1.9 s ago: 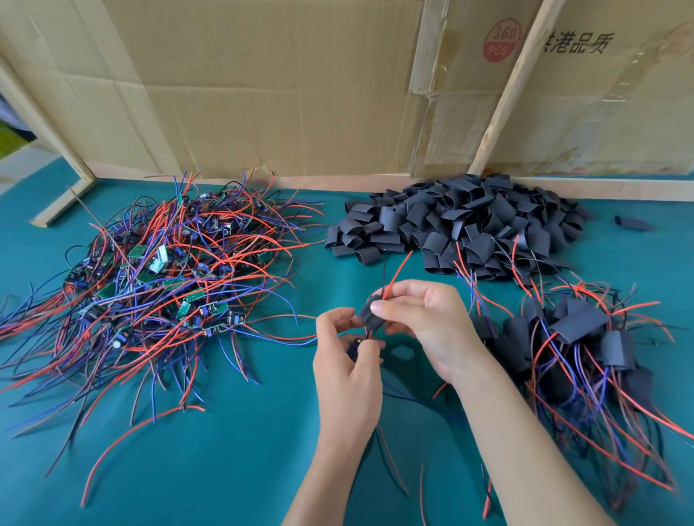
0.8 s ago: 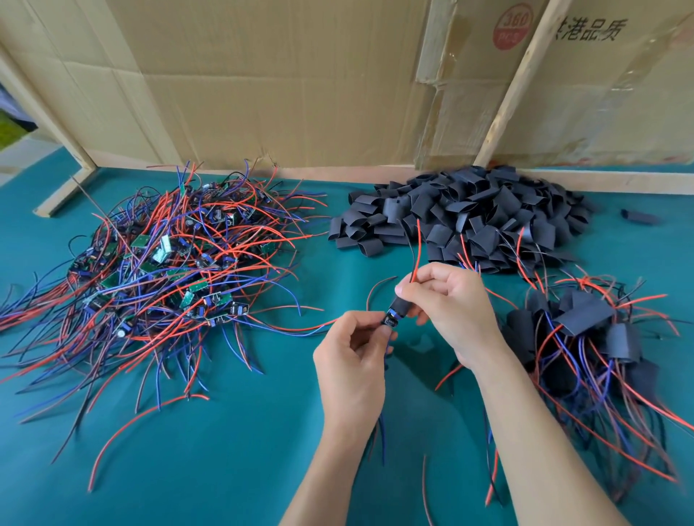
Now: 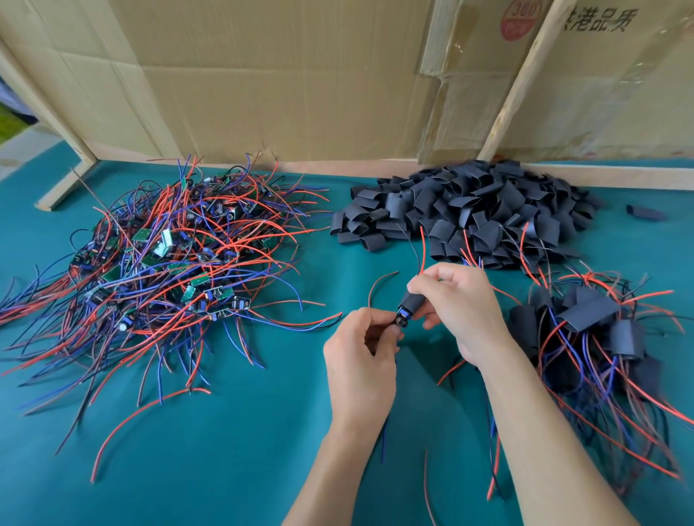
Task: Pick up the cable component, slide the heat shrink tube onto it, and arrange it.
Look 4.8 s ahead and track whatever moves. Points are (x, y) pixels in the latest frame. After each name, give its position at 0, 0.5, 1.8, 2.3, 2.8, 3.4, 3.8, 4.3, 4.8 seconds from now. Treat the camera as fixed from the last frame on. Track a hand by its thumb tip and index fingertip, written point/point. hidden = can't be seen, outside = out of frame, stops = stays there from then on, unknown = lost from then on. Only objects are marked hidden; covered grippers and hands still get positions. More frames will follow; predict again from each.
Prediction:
black heat shrink tube: (412, 304) (396, 313) hidden hidden hidden hidden hidden hidden hidden
small circuit board with wires: hidden hidden (236, 304) (283, 221) (371, 329) (362, 321) (358, 319) (355, 324) (354, 328)
black heat shrink tube: hidden hidden hidden hidden hidden hidden (381, 237) (373, 305) (380, 301)
right hand: (413, 288)/(414, 296) (391, 296)/(402, 302) (243, 316)/(247, 293) (289, 238)/(295, 240) (369, 339)/(372, 333) (370, 241)/(383, 233) (369, 244)/(381, 221) (369, 302)/(368, 304) (378, 312)/(371, 294)

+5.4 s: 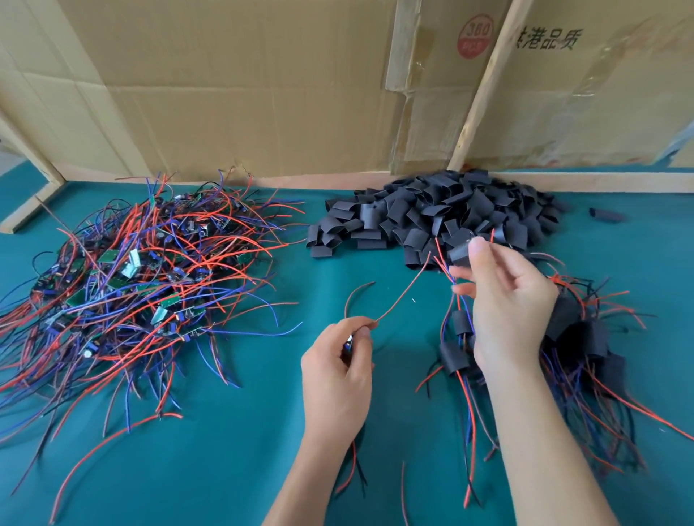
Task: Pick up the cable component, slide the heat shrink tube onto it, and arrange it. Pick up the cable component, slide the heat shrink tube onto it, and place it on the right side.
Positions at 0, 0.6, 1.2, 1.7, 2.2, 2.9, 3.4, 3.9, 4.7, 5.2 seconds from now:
small circuit board with wires: (348, 347) (348, 340) (369, 325) (369, 325) (364, 324) (544, 320) hidden hidden hidden hidden
black heat shrink tube: (462, 253) (391, 304) (384, 305) (375, 313) (365, 319) (544, 318) hidden hidden hidden hidden
small circuit board with wires: hidden hidden hidden hidden hidden hidden (190, 324) (222, 279) (347, 338) (346, 337)
left hand: (362, 334)/(378, 325) (364, 329)/(368, 330) (360, 333)/(364, 331) (364, 331)/(364, 326) (357, 333)/(356, 326) (352, 326)/(363, 341) unknown
right hand: (478, 243)/(470, 246) (391, 288)/(388, 299) (385, 289)/(382, 299) (380, 300)/(367, 303) (371, 309)/(354, 308) (541, 294)/(535, 270) (196, 338)/(195, 321) (230, 280)/(232, 279) (368, 330)/(366, 339) (410, 234)/(421, 214)

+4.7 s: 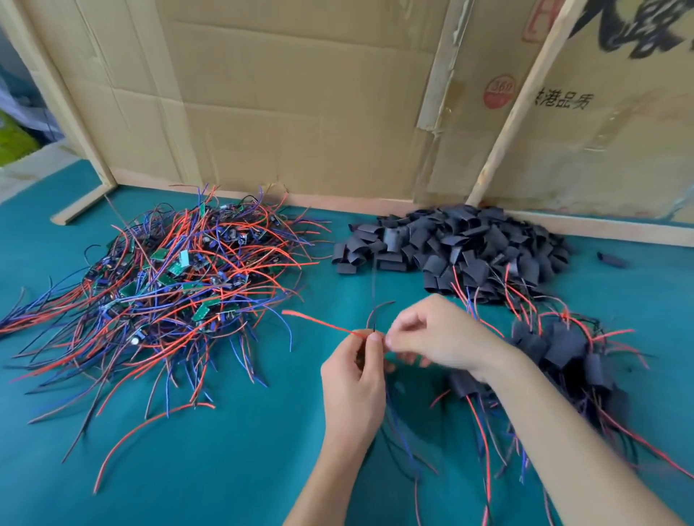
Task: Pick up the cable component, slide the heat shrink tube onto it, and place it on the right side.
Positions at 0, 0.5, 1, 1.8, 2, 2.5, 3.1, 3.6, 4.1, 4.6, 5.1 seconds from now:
small circuit board with wires: (371, 349) (369, 348) (361, 351) (357, 357) (355, 356) (353, 362) (350, 362) (354, 361) (357, 361) (369, 353) (385, 344)
black heat shrink tube: hidden (432, 255) (381, 316) (379, 330) (387, 330) (441, 299) (439, 304) (437, 303) (400, 318) (387, 324) (404, 323)
left hand: (371, 336)/(387, 348) (363, 343)/(383, 330) (368, 339)/(379, 322) (363, 344)/(383, 334) (363, 340)/(376, 329) (375, 339)/(383, 330) (367, 341)/(377, 337) (376, 341)/(385, 338) (373, 340)/(379, 333) (378, 350)/(379, 331) (384, 357)/(392, 338)
right hand: (390, 343)/(388, 352) (430, 260)/(442, 242) (382, 339)/(380, 312) (377, 348)/(394, 330) (388, 331)/(395, 305) (448, 294)/(450, 292) (448, 298)/(451, 303) (445, 296)/(449, 304) (405, 311)/(417, 297) (391, 320)/(400, 311) (406, 314)/(416, 307)

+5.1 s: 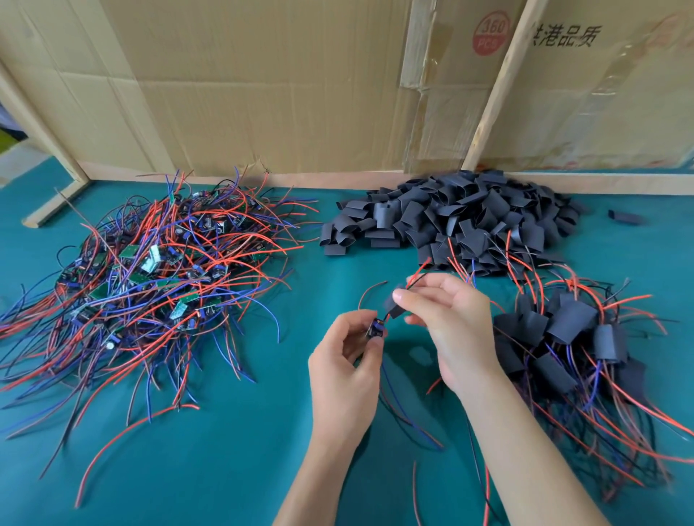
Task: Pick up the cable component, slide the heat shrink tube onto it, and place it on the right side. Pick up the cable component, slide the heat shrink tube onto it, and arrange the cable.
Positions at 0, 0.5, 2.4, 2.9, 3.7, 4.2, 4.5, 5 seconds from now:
small circuit board with wires: hidden hidden hidden (216, 308) (423, 230) (357, 342) (355, 346) (347, 345)
left hand: (376, 342)/(382, 322) (377, 335)/(379, 331) (383, 327)/(383, 349) unknown
right hand: (397, 294)/(407, 287) (402, 305)/(395, 285) (523, 262)/(520, 275) (221, 307)/(223, 294) (426, 245)/(425, 257) (412, 293)/(412, 303) (421, 259)/(436, 258) (386, 300)/(389, 304)

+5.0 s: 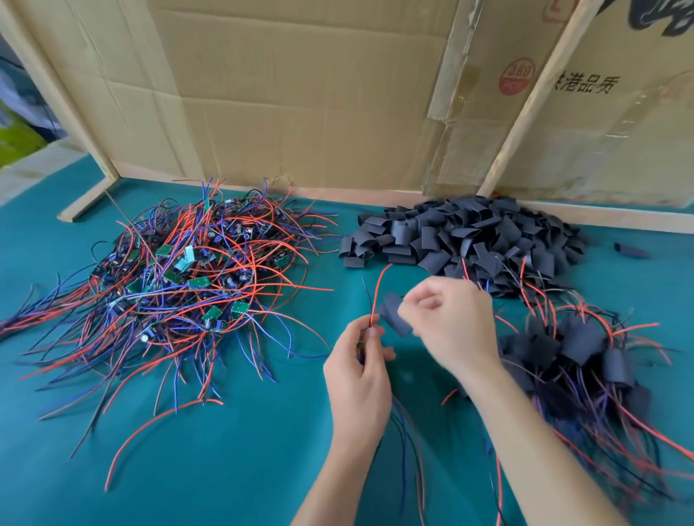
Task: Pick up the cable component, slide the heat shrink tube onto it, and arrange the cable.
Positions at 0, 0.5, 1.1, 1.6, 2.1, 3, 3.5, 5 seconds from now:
small circuit board with wires: (363, 349) (367, 348) (369, 350) (372, 356) (373, 353) (401, 332) (403, 330) hidden
black heat shrink tube: (395, 313) (384, 326) (442, 271) (417, 252) (408, 292) (414, 314) (408, 323) hidden
left hand: (371, 331)/(384, 324) (373, 337)/(391, 323) (375, 336)/(393, 325) (383, 344)/(403, 327) (382, 345)/(394, 327) (394, 344)/(397, 343) (395, 342)/(389, 344) (389, 353)/(397, 338)
right hand: (404, 308)/(406, 313) (376, 338)/(396, 333) (450, 260)/(455, 271) (423, 241)/(432, 250) (402, 284)/(417, 265) (414, 305)/(418, 302) (402, 314)/(409, 313) (303, 282)/(317, 297)

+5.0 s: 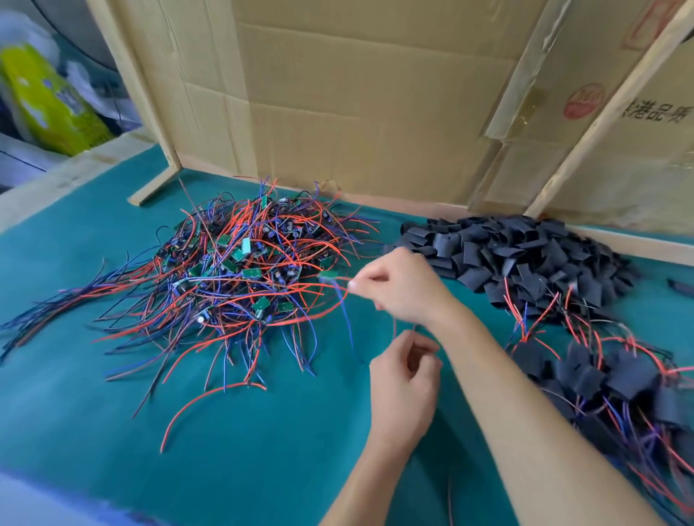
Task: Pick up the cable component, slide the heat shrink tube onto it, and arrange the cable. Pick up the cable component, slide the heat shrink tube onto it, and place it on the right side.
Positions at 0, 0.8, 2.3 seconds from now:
small circuit board with wires: (329, 279) (395, 318) (429, 325)
left hand: (429, 362)/(438, 349) (405, 326)/(436, 341) (435, 344)/(451, 348)
right hand: (351, 284)/(362, 299) (423, 349)/(428, 364) (444, 290)/(449, 282)

